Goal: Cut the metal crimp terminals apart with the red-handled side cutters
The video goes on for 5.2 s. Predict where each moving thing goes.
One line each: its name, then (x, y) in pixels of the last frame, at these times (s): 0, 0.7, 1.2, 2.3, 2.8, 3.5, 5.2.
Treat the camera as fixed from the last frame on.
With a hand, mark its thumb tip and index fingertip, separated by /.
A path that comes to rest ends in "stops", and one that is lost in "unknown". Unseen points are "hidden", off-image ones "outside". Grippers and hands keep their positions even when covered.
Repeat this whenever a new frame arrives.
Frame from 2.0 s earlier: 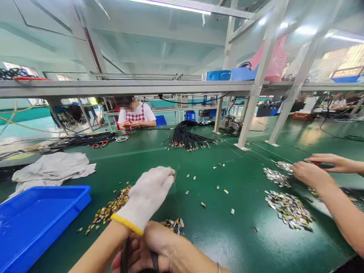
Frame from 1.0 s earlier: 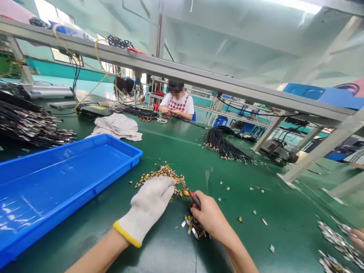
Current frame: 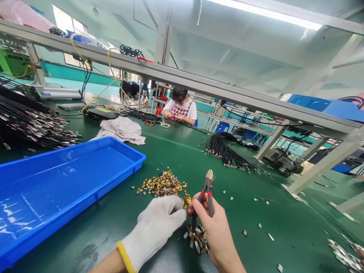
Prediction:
red-handled side cutters: (207, 193) (207, 191) (183, 208) (183, 208) (187, 183) (187, 167) (188, 168)
small metal terminal with yellow tip: (187, 209) (182, 198) (170, 190) (174, 190) (174, 162) (178, 145) hidden
left hand: (181, 212)/(176, 222) (178, 199)/(180, 210) (166, 188)/(168, 198) (170, 193)/(173, 201) (175, 165)/(176, 176) (178, 148)/(182, 154) unknown
right hand: (193, 197)/(193, 202) (194, 197)/(193, 198) (178, 219)/(175, 208) (178, 218)/(177, 206) (181, 191)/(173, 185) (181, 174)/(177, 171) (183, 171)/(183, 177)

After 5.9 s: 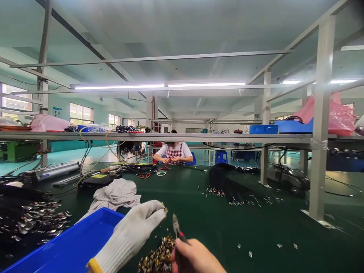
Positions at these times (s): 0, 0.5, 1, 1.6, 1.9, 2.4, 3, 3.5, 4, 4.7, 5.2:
red-handled side cutters: (179, 234) (194, 256) outside (210, 235) (193, 230) (179, 252) (176, 265) (175, 267) stops
small metal terminal with yellow tip: hidden hidden hidden (200, 264) (180, 256) (158, 244) (160, 245) stops
right hand: (173, 234)/(173, 262) outside outside (200, 257)/(203, 250) (178, 248)/(185, 244) (174, 262)/outside outside outside outside outside outside

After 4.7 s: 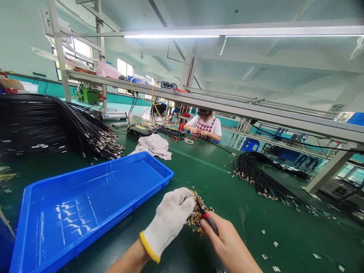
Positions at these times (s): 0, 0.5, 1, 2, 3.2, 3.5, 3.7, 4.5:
red-handled side cutters: (205, 215) (202, 214) (205, 214) (224, 238) (216, 201) (209, 212) (208, 216) (208, 218)
small metal terminal with yellow tip: (195, 196) (193, 195) (187, 183) hidden hidden hidden hidden hidden
left hand: (191, 199)/(193, 207) (190, 197)/(192, 206) (188, 184)/(186, 182) (200, 206)/(196, 205) (194, 202)/(197, 211) (190, 199)/(194, 206) (191, 200)/(196, 206) (191, 205)/(197, 210)
right hand: (200, 218)/(200, 228) (197, 216)/(197, 227) (199, 214)/(198, 222) (230, 256)/(238, 262) (209, 207)/(207, 213) (205, 218)/(201, 223) (204, 223)/(199, 220) (205, 224)/(204, 231)

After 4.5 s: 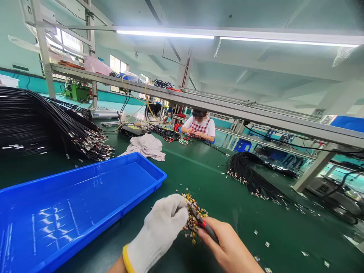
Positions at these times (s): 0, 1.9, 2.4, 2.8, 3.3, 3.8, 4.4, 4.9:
red-handled side cutters: (201, 222) (254, 192) (216, 239) (210, 249) (229, 193) (224, 198) (221, 201) (207, 219)
small metal terminal with yellow tip: hidden hidden hidden hidden (211, 213) (207, 221) (198, 206) (191, 200)
left hand: (183, 210)/(190, 215) (236, 220)/(229, 218) (192, 197)/(190, 197) (193, 200)/(192, 203) (202, 221)/(206, 223) (207, 218)/(205, 236) (197, 208)/(197, 217) (186, 202)/(190, 206)
right hand: (198, 229)/(197, 237) (258, 207)/(254, 215) (234, 261)/(225, 257) outside/(220, 268) (214, 207)/(217, 206) (211, 210)/(211, 209) (212, 207)/(209, 209) (203, 224)/(199, 227)

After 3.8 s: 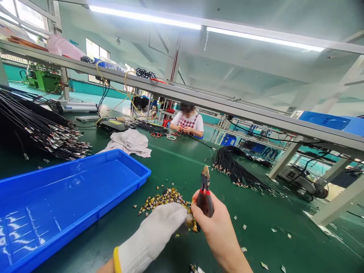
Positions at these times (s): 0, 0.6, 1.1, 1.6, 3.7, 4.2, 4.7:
red-handled side cutters: (205, 191) (202, 194) (189, 213) (189, 214) (194, 181) (212, 190) (184, 242)
small metal terminal with yellow tip: (188, 215) (180, 201) (173, 196) (174, 199) hidden hidden hidden
left hand: (188, 212)/(186, 230) (179, 204)/(179, 212) (167, 198)/(172, 202) (168, 204)/(174, 209) unknown
right hand: (192, 203)/(192, 203) (193, 201)/(191, 203) (184, 218)/(181, 221) (185, 221)/(182, 224) (199, 200)/(201, 192) (219, 206)/(216, 210) (202, 266)/(193, 259)

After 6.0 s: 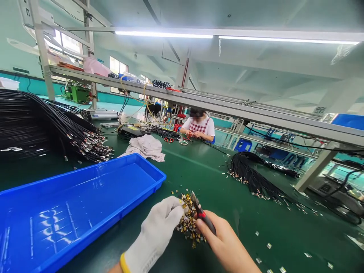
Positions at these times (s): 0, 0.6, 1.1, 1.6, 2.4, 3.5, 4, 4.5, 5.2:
red-handled side cutters: (201, 213) (194, 222) (194, 221) (195, 221) (195, 222) (190, 219) (206, 205) (237, 188) (205, 258)
right hand: (196, 218)/(193, 225) (191, 229)/(186, 229) (190, 229)/(185, 228) (191, 227)/(185, 225) (192, 229)/(185, 230) (183, 225)/(186, 235) (211, 216)/(209, 215) (244, 206)/(239, 206) outside

